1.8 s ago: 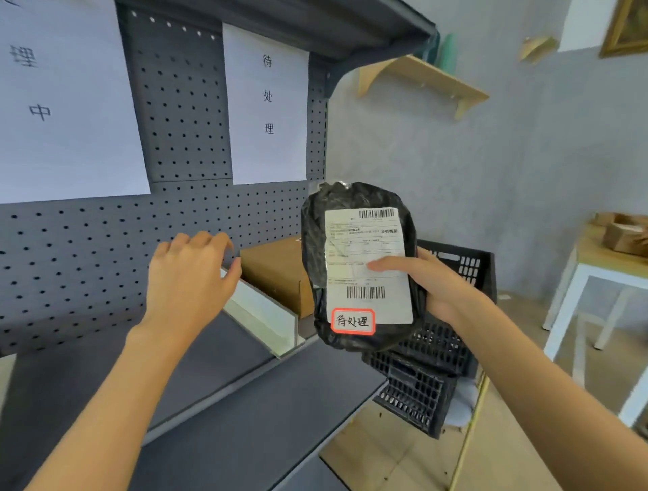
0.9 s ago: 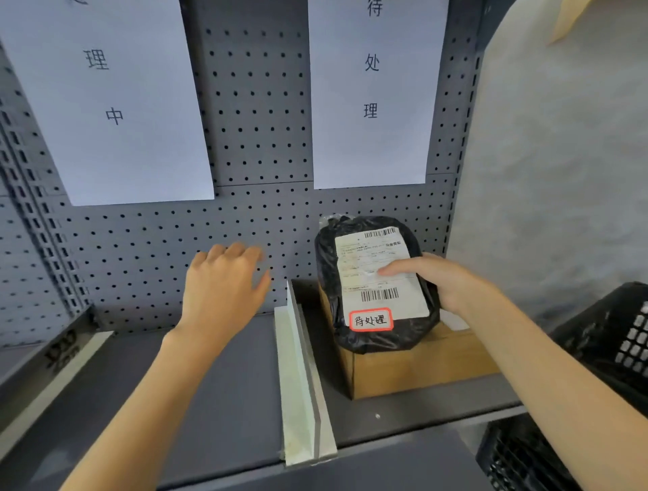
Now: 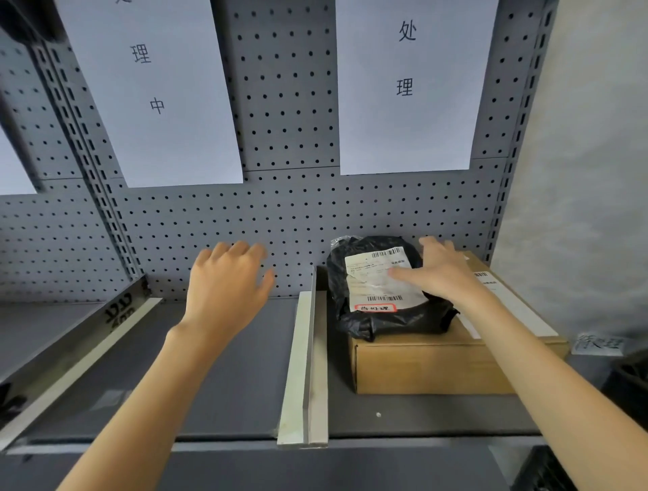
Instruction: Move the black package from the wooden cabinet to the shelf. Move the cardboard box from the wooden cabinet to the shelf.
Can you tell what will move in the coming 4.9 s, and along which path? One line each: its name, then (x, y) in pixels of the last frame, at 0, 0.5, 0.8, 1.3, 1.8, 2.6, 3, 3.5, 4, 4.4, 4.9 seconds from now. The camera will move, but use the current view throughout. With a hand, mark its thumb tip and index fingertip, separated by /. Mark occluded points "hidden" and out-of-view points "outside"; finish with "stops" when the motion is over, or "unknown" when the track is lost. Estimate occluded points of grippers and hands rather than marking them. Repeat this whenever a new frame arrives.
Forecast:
black plastic package: (390, 286) (391, 305) (391, 305) hidden hidden hidden hidden hidden hidden hidden hidden
left hand: (259, 277)/(253, 264) (117, 296)/(104, 282) outside unknown
right hand: (383, 272)/(414, 244) (240, 254)/(257, 231) outside outside unknown

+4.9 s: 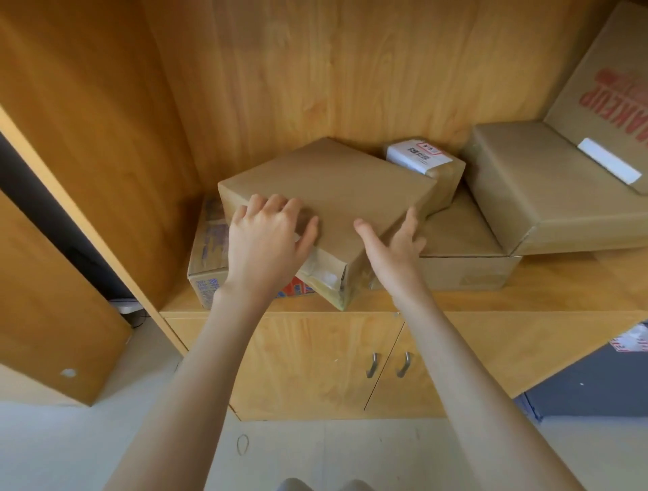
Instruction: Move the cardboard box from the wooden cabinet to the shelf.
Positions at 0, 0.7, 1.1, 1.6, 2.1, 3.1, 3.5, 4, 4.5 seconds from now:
plain brown cardboard box with yellow tape: (329, 211) (350, 199) (377, 243) hidden hidden hidden hidden hidden hidden
left hand: (310, 215)/(292, 218) (381, 247)/(323, 182) (352, 440)/(362, 185) unknown
right hand: (356, 220)/(412, 207) (411, 193)/(428, 223) outside/(554, 275) unknown

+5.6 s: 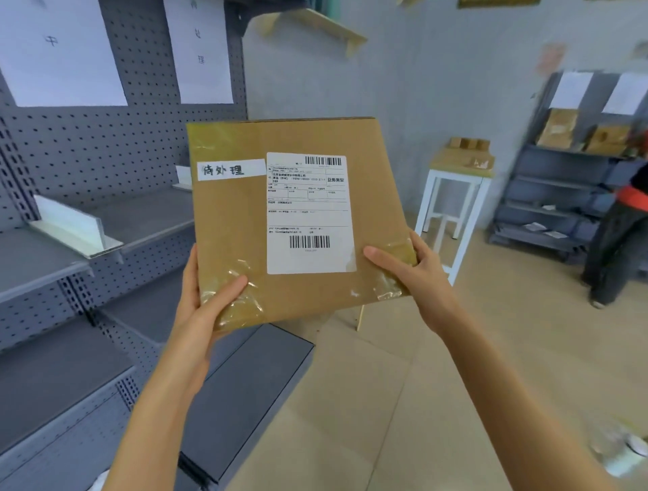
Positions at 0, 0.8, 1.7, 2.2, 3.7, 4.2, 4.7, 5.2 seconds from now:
plain brown cardboard box with yellow tape: (301, 218) (321, 146) (258, 123) (260, 127) (296, 125) (296, 125) hidden hidden
left hand: (247, 283)/(206, 236) (312, 162)/(276, 153) (241, 126)/(226, 131) (233, 128)/(232, 136) (275, 174)/(264, 177) (233, 274)/(225, 282) unknown
right hand: (364, 253)/(378, 222) (348, 154)/(343, 153) (268, 122)/(266, 128) (265, 124)/(267, 134) (290, 164)/(289, 157) (245, 223)/(238, 212) outside unknown

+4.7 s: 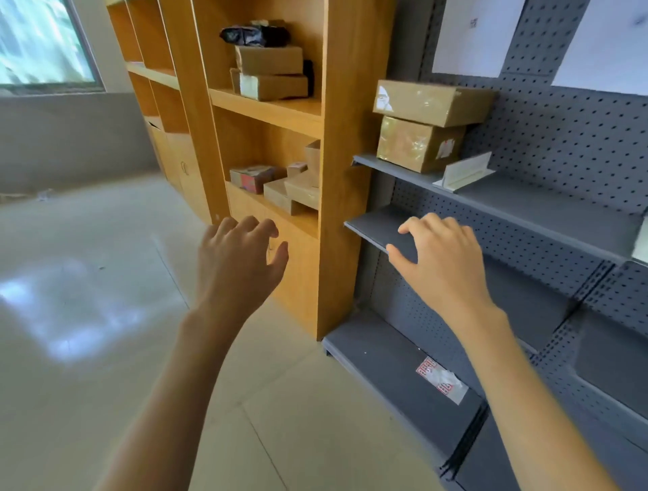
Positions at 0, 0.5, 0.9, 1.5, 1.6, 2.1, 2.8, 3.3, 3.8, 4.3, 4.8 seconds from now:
cardboard box with red and blue print: (255, 177) (255, 177) (255, 177) (255, 177) (255, 177) (255, 177) (255, 177) (255, 177) (255, 177) (250, 176) (231, 150)
left hand: (287, 240)/(272, 234) (218, 167)/(208, 166) (195, 154)/(186, 152) (189, 134)/(188, 131) (197, 135)/(195, 133) (208, 130)/(206, 128) (213, 129)/(212, 129) (220, 140)/(221, 139) (239, 161)/(241, 158) (240, 168)/(240, 166) (218, 143)/(220, 138)
right hand: (391, 248)/(409, 236) (272, 168)/(285, 164) (236, 154)/(246, 152) (216, 146)/(226, 144) (223, 146)/(232, 146) (231, 141)/(239, 141) (226, 142)/(231, 141) (229, 145)/(238, 145) (249, 167)/(261, 165) (251, 170)/(257, 176) (230, 146)/(236, 148)

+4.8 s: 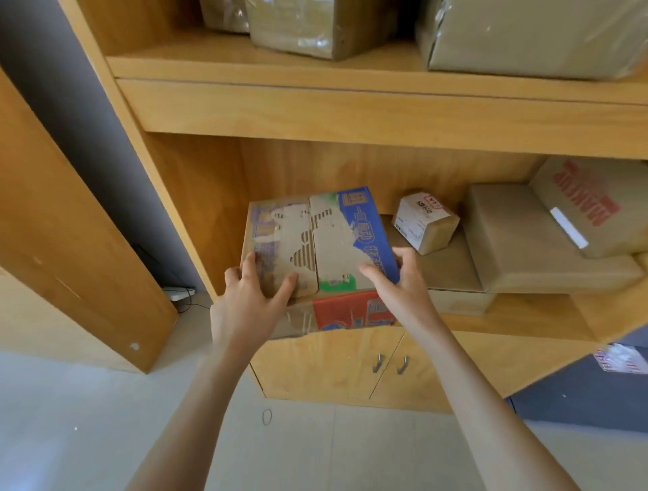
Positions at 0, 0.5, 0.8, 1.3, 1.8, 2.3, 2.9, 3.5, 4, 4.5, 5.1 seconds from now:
cardboard box with red and blue print: (317, 261) (329, 327) (310, 414) hidden hidden hidden hidden hidden hidden hidden hidden
left hand: (293, 270)/(251, 243) (274, 364)/(222, 299) outside/(147, 376) unknown
right hand: (360, 265)/(377, 258) (410, 338)/(431, 333) (433, 490)/(404, 439) unknown

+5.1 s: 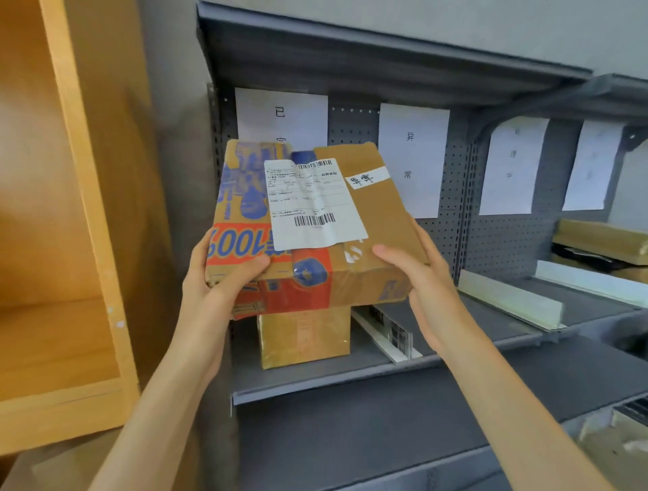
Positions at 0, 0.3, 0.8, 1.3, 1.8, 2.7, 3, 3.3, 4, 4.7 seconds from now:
cardboard box with red and blue print: (316, 225) (300, 208) (290, 219) (292, 234) (294, 219) (294, 219) (294, 219) (294, 219) (294, 219) hidden
left hand: (263, 258)/(233, 221) (290, 212)/(255, 195) (274, 193)/(251, 188) (261, 188)/(246, 200) (270, 196)/(233, 180) (295, 384)/(274, 363) outside/(151, 461) unknown
right hand: (370, 250)/(392, 211) (365, 203)/(382, 180) (343, 191)/(355, 178) (335, 190)/(338, 187) (339, 194)/(350, 181) (415, 339)/(416, 314) (391, 395)/(393, 360) outside/(148, 447) unknown

